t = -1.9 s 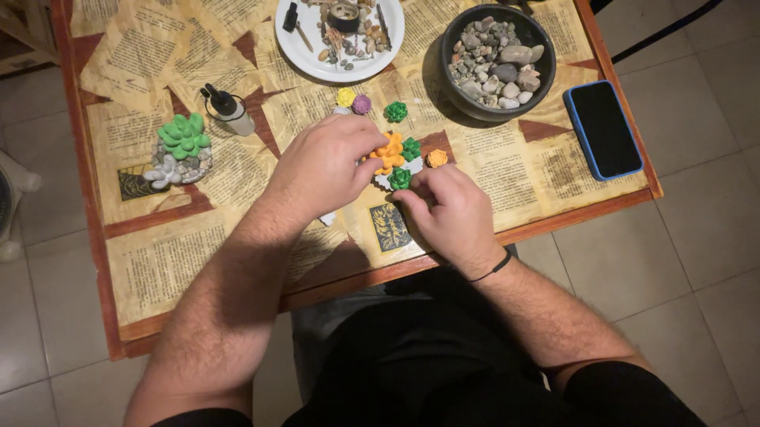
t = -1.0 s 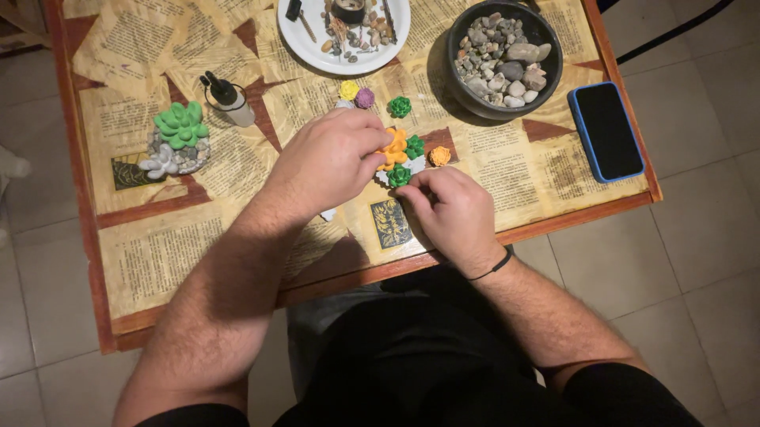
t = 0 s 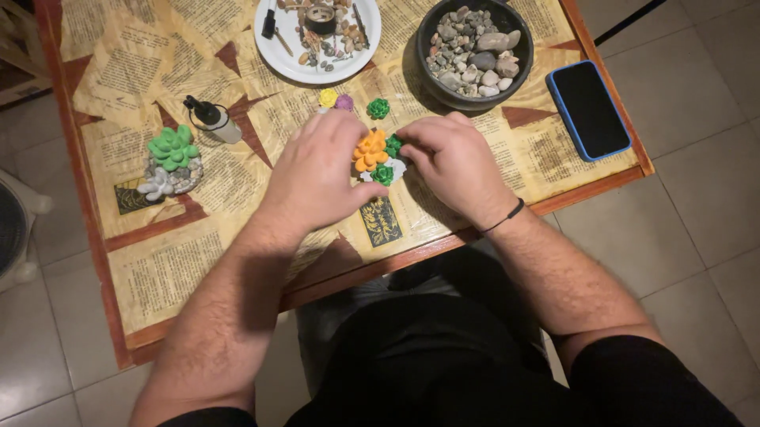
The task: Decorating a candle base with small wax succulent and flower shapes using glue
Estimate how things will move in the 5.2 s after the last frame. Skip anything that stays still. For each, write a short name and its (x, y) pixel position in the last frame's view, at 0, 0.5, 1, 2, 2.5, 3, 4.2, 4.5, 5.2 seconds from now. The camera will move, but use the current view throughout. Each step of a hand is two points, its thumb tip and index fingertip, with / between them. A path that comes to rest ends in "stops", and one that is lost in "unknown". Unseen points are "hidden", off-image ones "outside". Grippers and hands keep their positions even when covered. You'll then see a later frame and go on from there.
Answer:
large orange wax succulent: (370, 149) (375, 148) (363, 148) (363, 165) (365, 154) (360, 153) (332, 107) (330, 107) (320, 101)
small dark green wax succulent: (382, 174) (382, 174) (382, 174) (382, 174) (386, 172) (429, 171) (463, 158) stops
small dark green wax succulent: (393, 145) (393, 145) (393, 145) (393, 145) (393, 146) (429, 155) (464, 143) stops
left hand: (381, 191)/(366, 138) (386, 188)/(369, 151) (387, 164)/(363, 138) (365, 156)/(350, 145) (366, 160)/(360, 144) (361, 156)/(358, 145) (312, 101)/(336, 107) (310, 99)/(329, 110) (295, 114)/(325, 104)
right hand: (400, 149)/(396, 135) (399, 146)/(395, 139) (419, 147)/(411, 135) (393, 197)/(393, 156) (383, 185)/(394, 169) (425, 182)/(442, 175) (459, 171)/(474, 158) (463, 165)/(475, 154) (410, 151)/(416, 149)

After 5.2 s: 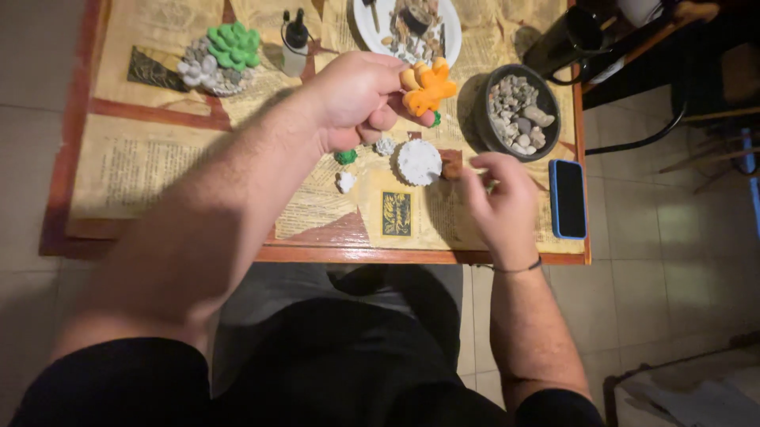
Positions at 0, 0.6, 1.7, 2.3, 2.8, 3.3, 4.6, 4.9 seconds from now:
large orange wax succulent: (429, 87) outside outside (430, 74) (424, 142) (423, 140) (449, 138) (452, 132)
glue bottle with black nozzle: (294, 47) hidden (451, 59) (571, 71) (596, 106) hidden (515, 146) (510, 148)
left hand: (404, 84)/(430, 91) (371, 17)/(391, 3) outside (410, 63)/(434, 57) (415, 157)/(437, 135) (406, 150)/(433, 121) (456, 173)/(455, 113) (457, 182)/(454, 110)
right hand: (466, 167)/(470, 167) (351, 72)/(354, 64) (435, 79)/(446, 26) (577, 78)/(582, 60) (579, 88)/(590, 83) (548, 83)/(570, 93) (477, 153)/(498, 125) (465, 150)/(493, 130)

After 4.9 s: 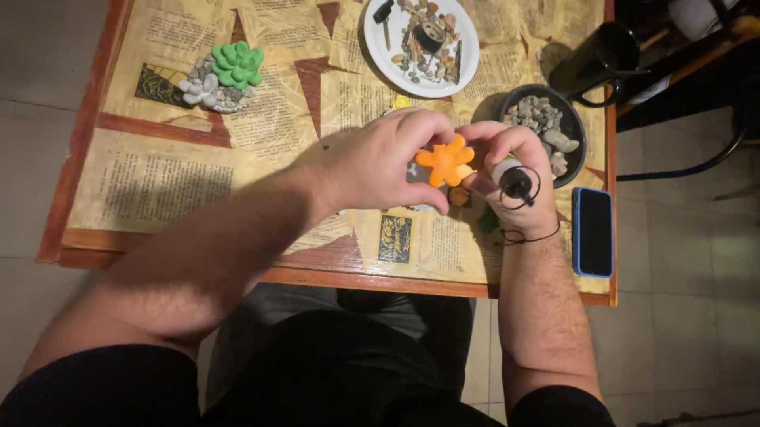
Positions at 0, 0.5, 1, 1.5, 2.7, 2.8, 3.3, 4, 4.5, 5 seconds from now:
large orange wax succulent: (446, 160) (463, 151) (464, 147) (427, 165) (413, 173) (413, 173) (412, 173) (409, 170) (403, 166) (416, 98)
glue bottle with black nozzle: (512, 179) (536, 154) (522, 125) (509, 129) (497, 131) (496, 134) (498, 137) (511, 121) (512, 112) (556, 118)
left hand: (448, 214)/(448, 137) (445, 172)/(462, 128) (447, 156)/(466, 133) (414, 153)/(426, 150) (375, 166)/(412, 159) (378, 166)/(411, 162) (377, 165)/(409, 167) (388, 158)/(389, 166) (386, 157)/(399, 152) (402, 126)/(417, 127)
right hand: (462, 179)/(493, 158) (488, 156)/(512, 142) (478, 134)/(484, 135) (469, 136)/(478, 135) (462, 146)/(467, 141) (461, 147)/(466, 143) (463, 148)/(468, 141) (474, 132)/(488, 118) (480, 123)/(504, 107) (536, 130)/(568, 105)

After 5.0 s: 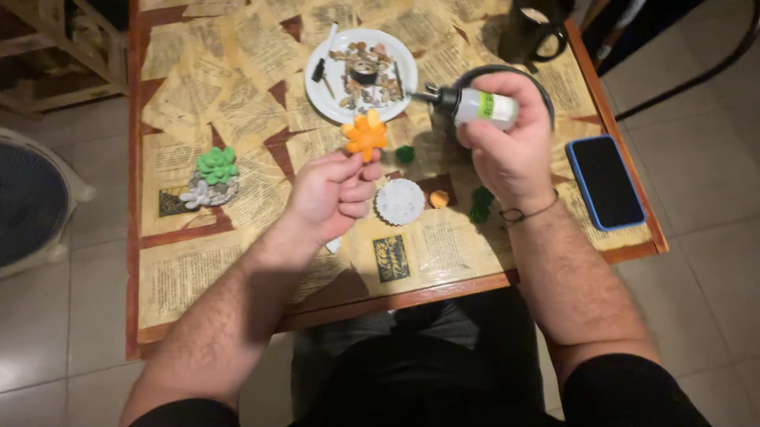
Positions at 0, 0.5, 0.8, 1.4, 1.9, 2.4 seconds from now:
large orange wax succulent: (365, 135) (348, 116) (353, 119) (358, 134) (353, 137) (351, 142)
glue bottle with black nozzle: (477, 107) (393, 123) (375, 103) (398, 86) (402, 87) (422, 73)
left hand: (362, 163)/(376, 158) (353, 145)/(359, 152) (354, 140)/(366, 155) (356, 149)/(360, 187) (350, 149)/(340, 190) (342, 152)/(340, 196)
right hand: (465, 125)/(482, 91) (384, 156)/(395, 103) (362, 127)/(383, 82) (389, 95)/(410, 64) (395, 100)/(412, 73) (437, 56)/(448, 47)

